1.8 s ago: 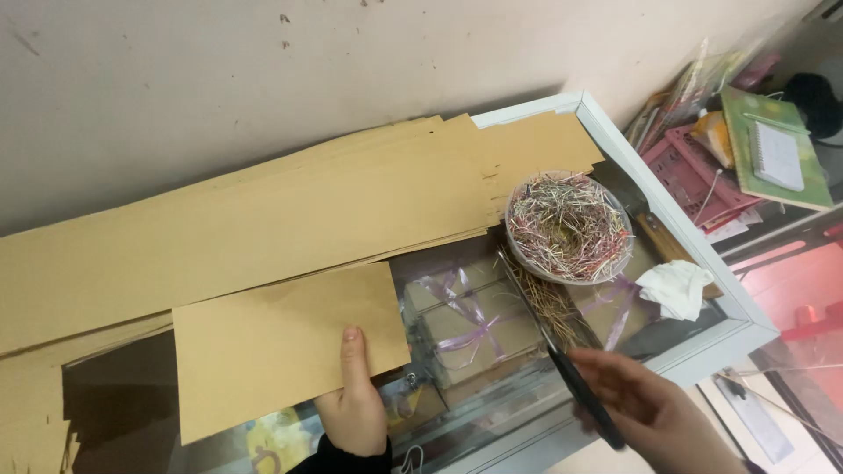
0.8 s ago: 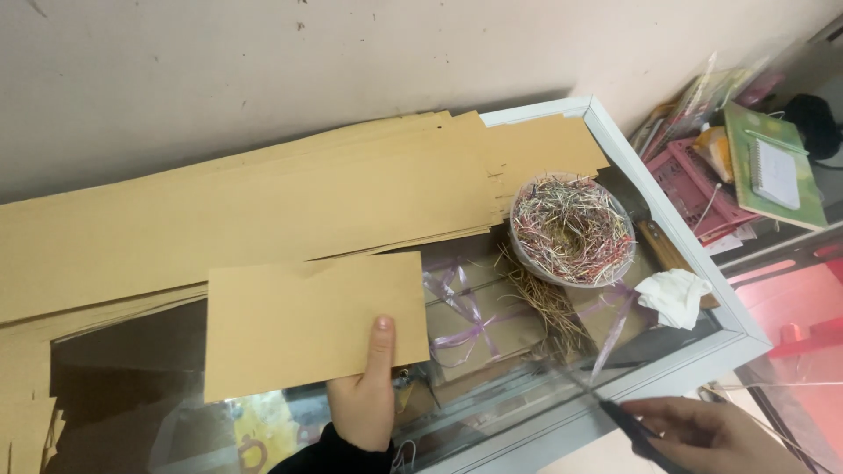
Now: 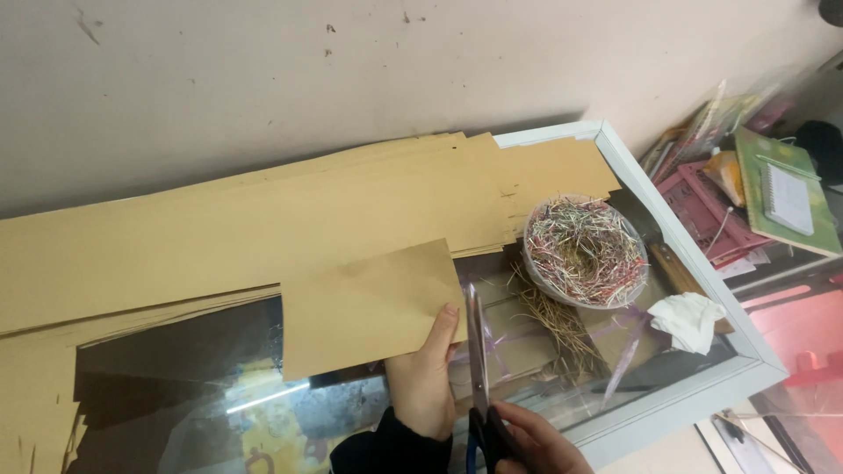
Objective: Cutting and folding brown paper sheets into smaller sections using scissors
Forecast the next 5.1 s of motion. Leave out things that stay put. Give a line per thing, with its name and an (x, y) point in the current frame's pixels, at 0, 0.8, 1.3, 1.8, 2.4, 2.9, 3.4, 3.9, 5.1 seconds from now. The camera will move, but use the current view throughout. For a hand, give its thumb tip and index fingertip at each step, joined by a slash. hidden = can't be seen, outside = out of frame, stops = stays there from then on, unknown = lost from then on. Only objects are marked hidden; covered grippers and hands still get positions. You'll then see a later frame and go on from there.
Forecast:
scissors with black and blue handles: (481, 402) (495, 388) (495, 397) (493, 392) (498, 393) (509, 395) (510, 395) (509, 391) (504, 388)
small folded brown paper: (371, 309) (377, 312) (389, 314) (388, 315) (391, 317) (404, 318) (410, 322) stops
left hand: (450, 306)/(434, 291) (462, 316)/(447, 294) (470, 320)/(462, 304) (465, 319)/(453, 298) (466, 319)/(452, 293) (479, 327)/(474, 313) (482, 333)/(475, 316) (484, 340)/(480, 320) (481, 340)/(471, 318)
right hand: (509, 466)/(492, 409) (490, 464)/(499, 389) (480, 459)/(499, 386) (477, 457)/(498, 386) (480, 457)/(501, 394) (490, 456)/(508, 389) (498, 454)/(509, 384) (492, 451)/(513, 387) (492, 446)/(507, 390)

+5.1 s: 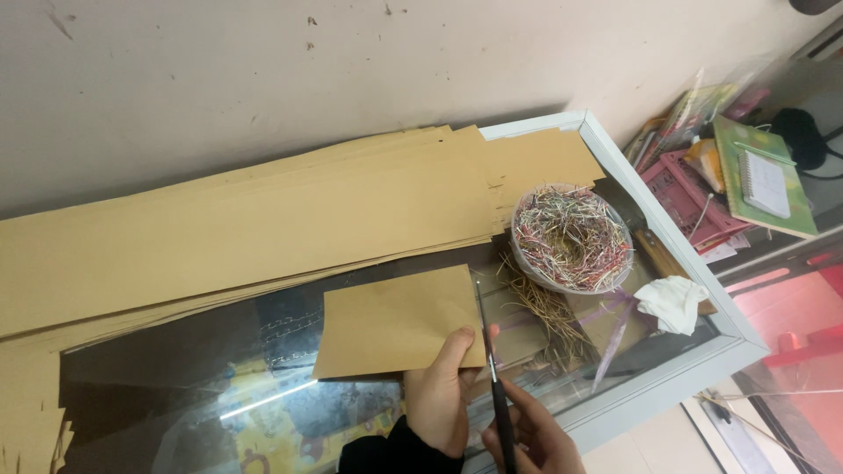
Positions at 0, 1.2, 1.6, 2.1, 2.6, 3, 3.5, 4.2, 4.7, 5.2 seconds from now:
scissors with black and blue handles: (495, 378) (661, 333) (543, 367) (501, 380) (478, 408) (511, 386) (497, 379) (491, 391) stops
small folded brown paper: (400, 321) (517, 372) (398, 334) (375, 317) (390, 313) (404, 314) (417, 315) (389, 306) stops
left hand: (470, 331)/(460, 310) (513, 364)/(503, 347) (467, 337)/(471, 342) (446, 324)/(446, 307) (457, 327)/(462, 311) (466, 334)/(448, 306) (468, 342)/(459, 300) (454, 326)/(447, 294) (457, 326)/(454, 301) (453, 326)/(454, 301)
right hand: (486, 435)/(499, 380) (596, 367)/(617, 335) (519, 429)/(547, 356) (505, 448)/(504, 379) (500, 448)/(493, 426) (511, 470)/(532, 430) (480, 454)/(495, 398) (494, 402)/(480, 393) (479, 466)/(494, 381) (480, 465)/(495, 386)

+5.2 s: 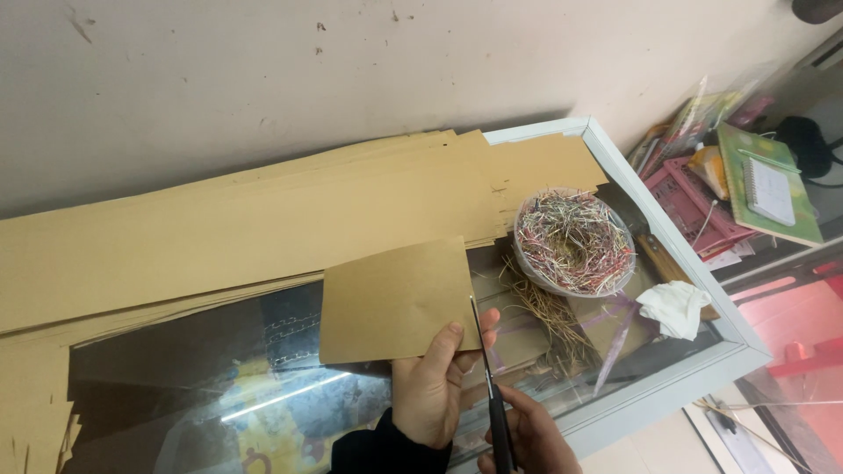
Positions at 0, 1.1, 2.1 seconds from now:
small folded brown paper: (399, 303) (392, 304) (416, 315)
left hand: (457, 324)/(458, 301) (448, 320)/(447, 294) (476, 339)/(482, 319)
right hand: (482, 466)/(498, 387) (476, 452)/(492, 391) (483, 443)/(506, 383)

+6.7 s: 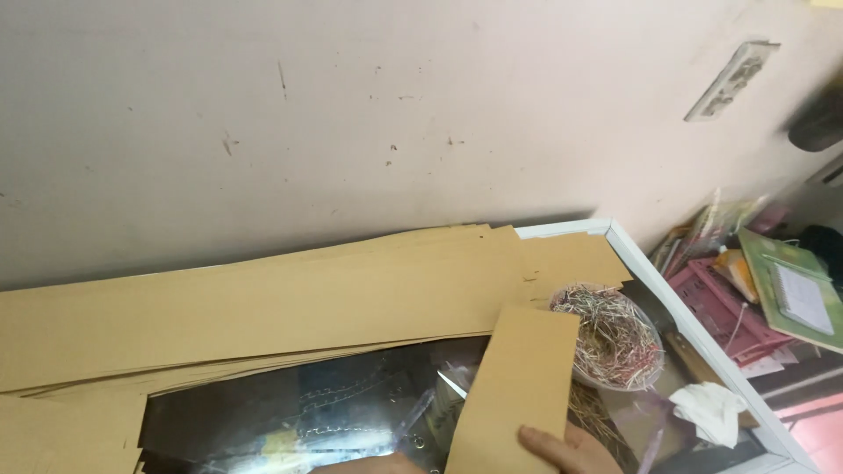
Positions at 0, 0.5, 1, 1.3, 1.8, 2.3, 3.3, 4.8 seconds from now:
long brown paper strip: (520, 388) (452, 408) (459, 423) (469, 439) (468, 435) (467, 441) (472, 444) (615, 414)
right hand: (527, 424)/(509, 427) (476, 470)/(463, 436) (490, 419)/(488, 405) (499, 409)/(503, 405) (494, 400)/(488, 388) (489, 400)/(484, 388) (497, 399)/(487, 393) unknown

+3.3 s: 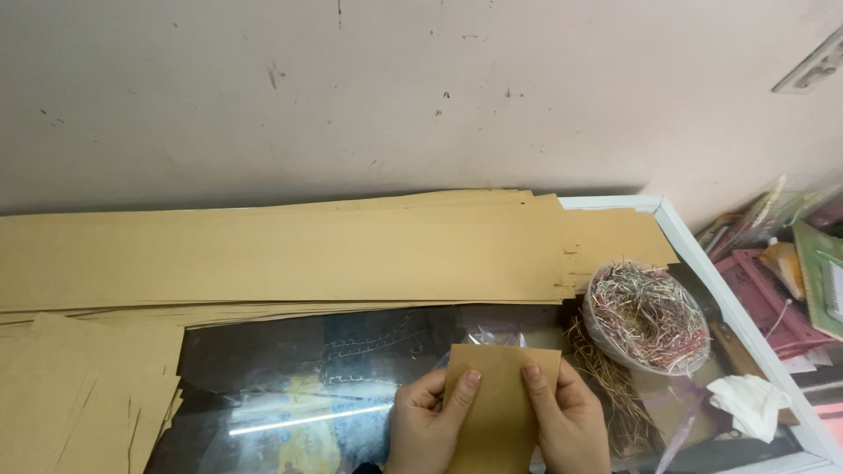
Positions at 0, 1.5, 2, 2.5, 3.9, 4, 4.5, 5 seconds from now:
long brown paper strip: (501, 408) (661, 395) (629, 399) (566, 439) outside outside (703, 463) (640, 323)
left hand: (474, 378)/(479, 395) (507, 443)/(503, 447) (437, 346)/(445, 342) (502, 374)/(503, 359) (573, 444)/(574, 448) (571, 443)/(573, 447) (509, 444)/(512, 449) outside/(558, 417)

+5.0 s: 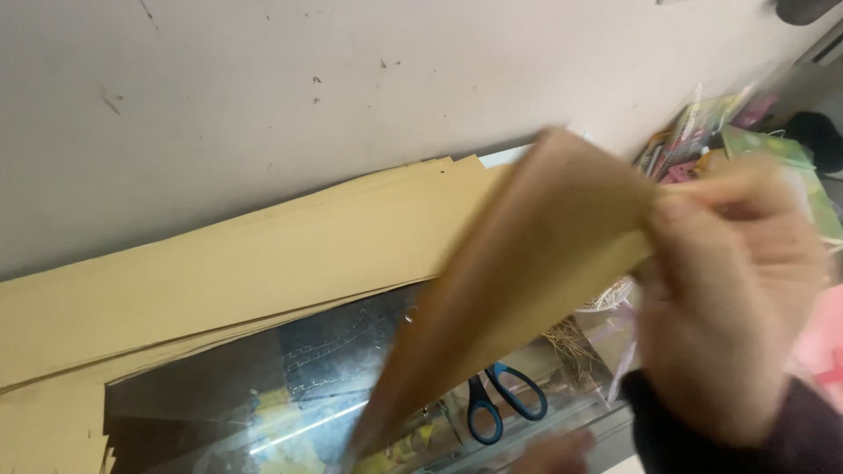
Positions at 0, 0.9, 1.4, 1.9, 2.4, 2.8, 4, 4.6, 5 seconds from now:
scissors with black and blue handles: (490, 386) (485, 368) (490, 356) (482, 386) (477, 388) (477, 389) (476, 389) (477, 386) (479, 382)
long brown paper strip: (514, 276) (246, 391) (268, 373) (268, 388) (262, 388) (267, 386) (260, 386) (261, 386) (276, 373)
left hand: (587, 428)/(512, 370) (438, 362)/(423, 360) (413, 329)/(401, 313) (416, 335)/(403, 315) (415, 337)/(433, 326) (417, 337)/(435, 329) (409, 331)/(417, 317) (409, 330)/(412, 314) (416, 339)/(402, 318)
right hand: (666, 202)/(677, 217) (489, 415)/(500, 391) (509, 401)/(518, 388) (487, 379)/(478, 418) (489, 472)/(483, 380) (480, 469)/(483, 380) (477, 456)/(483, 384) (481, 442)/(485, 384) (479, 453)/(483, 377)

